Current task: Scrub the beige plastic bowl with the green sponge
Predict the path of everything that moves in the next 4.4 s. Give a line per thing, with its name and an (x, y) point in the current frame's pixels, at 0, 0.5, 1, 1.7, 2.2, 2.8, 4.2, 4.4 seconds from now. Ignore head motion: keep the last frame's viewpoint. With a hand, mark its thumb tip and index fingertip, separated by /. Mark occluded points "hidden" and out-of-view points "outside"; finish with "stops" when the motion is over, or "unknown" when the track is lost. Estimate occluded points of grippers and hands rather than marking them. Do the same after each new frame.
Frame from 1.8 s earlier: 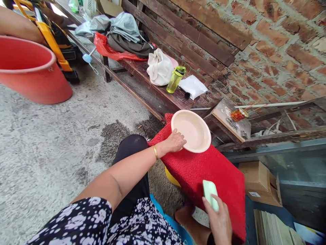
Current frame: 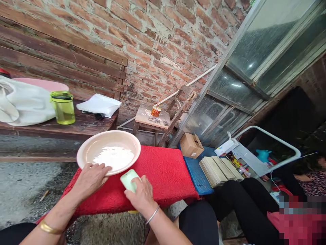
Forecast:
light green scrubbing sponge: (131, 181) (139, 177) (152, 178) (139, 188) (164, 185) (173, 187) (187, 202) (170, 191)
left hand: (104, 175)/(110, 171) (108, 175)/(111, 169) (116, 176)/(116, 171) (112, 175)/(114, 172) stops
right hand: (126, 193)/(132, 184) (135, 187)/(139, 180) (147, 186)/(150, 180) (139, 197)/(143, 188) (160, 191)/(164, 185) (169, 192)/(173, 188) (189, 209)/(186, 195) (169, 198)/(172, 185)

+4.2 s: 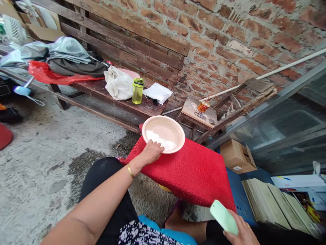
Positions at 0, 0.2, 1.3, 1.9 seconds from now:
light green scrubbing sponge: (224, 217) (207, 194) (193, 177) (202, 186)
right hand: (225, 226)/(224, 208) (206, 201)/(209, 189) (193, 183)/(195, 179) (202, 191)/(203, 187)

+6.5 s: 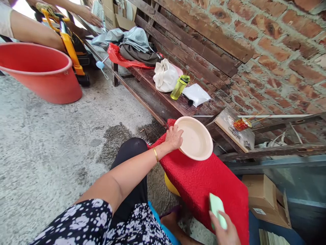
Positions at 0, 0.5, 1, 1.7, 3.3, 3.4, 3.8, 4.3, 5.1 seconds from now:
light green scrubbing sponge: (195, 183) (203, 184) (208, 183) hidden (250, 214) (241, 198) (214, 161) (227, 173) (235, 207)
left hand: (180, 138)/(182, 133) (181, 139)/(182, 135) (179, 135)/(181, 125) (180, 135)/(178, 124) (178, 133)/(175, 122) stops

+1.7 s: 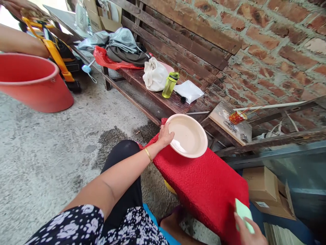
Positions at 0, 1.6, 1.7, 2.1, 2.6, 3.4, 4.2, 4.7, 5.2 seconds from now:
light green scrubbing sponge: hidden (249, 209) (240, 193) (210, 157) (224, 168) (234, 203) (232, 199) (224, 199) (216, 200)
beige plastic bowl: (186, 135) (187, 136) (186, 136) (186, 137) (185, 137) (183, 136) (187, 136) (175, 132) (187, 136)
left hand: (172, 133)/(170, 123) (170, 132)/(167, 120) (170, 132)/(167, 120) (170, 132)/(167, 121) (170, 132)/(167, 121) (169, 131)/(166, 121) (172, 136)/(167, 130) (174, 138)/(168, 133) (174, 142)/(170, 132)

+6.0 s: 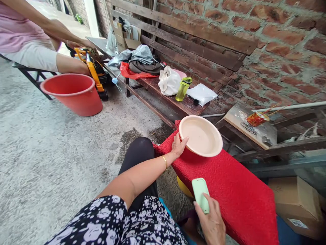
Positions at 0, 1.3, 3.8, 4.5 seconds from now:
light green scrubbing sponge: (201, 194) (222, 219) outside (289, 231)
beige plastic bowl: (201, 136) (200, 135) hidden (194, 136)
right hand: (197, 202)/(202, 193) (217, 228)/(219, 222) outside (287, 230)/(286, 233)

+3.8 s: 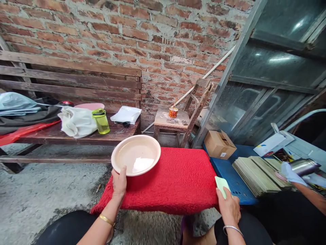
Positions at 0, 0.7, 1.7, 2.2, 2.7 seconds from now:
light green scrubbing sponge: (223, 187) (217, 167) hidden hidden (163, 182)
right hand: (218, 188)/(222, 187) (215, 168)/(218, 169) unknown

